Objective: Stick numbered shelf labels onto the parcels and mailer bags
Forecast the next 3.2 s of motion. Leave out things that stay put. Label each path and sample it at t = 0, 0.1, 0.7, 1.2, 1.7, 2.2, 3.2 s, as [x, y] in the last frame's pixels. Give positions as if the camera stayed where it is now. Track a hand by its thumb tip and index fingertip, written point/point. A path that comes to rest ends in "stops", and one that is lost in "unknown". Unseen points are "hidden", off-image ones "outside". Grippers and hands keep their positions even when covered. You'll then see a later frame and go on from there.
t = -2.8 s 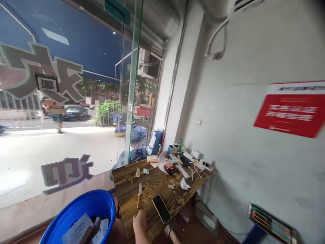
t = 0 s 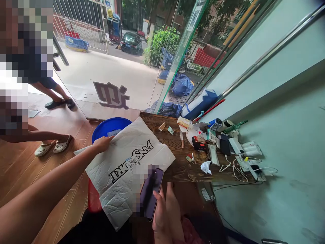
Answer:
black smartphone: hidden hidden hidden [140, 187] [136, 183] [132, 186] [103, 205]

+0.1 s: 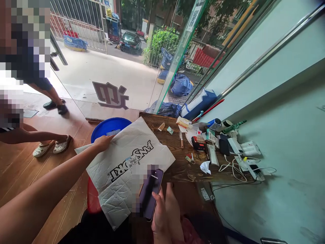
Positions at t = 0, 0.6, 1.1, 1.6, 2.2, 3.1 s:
black smartphone: hidden hidden [140, 188] [136, 184] [132, 187] [103, 207]

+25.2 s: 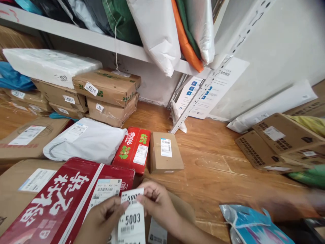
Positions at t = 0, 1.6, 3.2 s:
long strip of numbered labels: [131, 222] hidden outside
right hand: [136, 199]/[137, 195] [133, 173]/[135, 173] outside

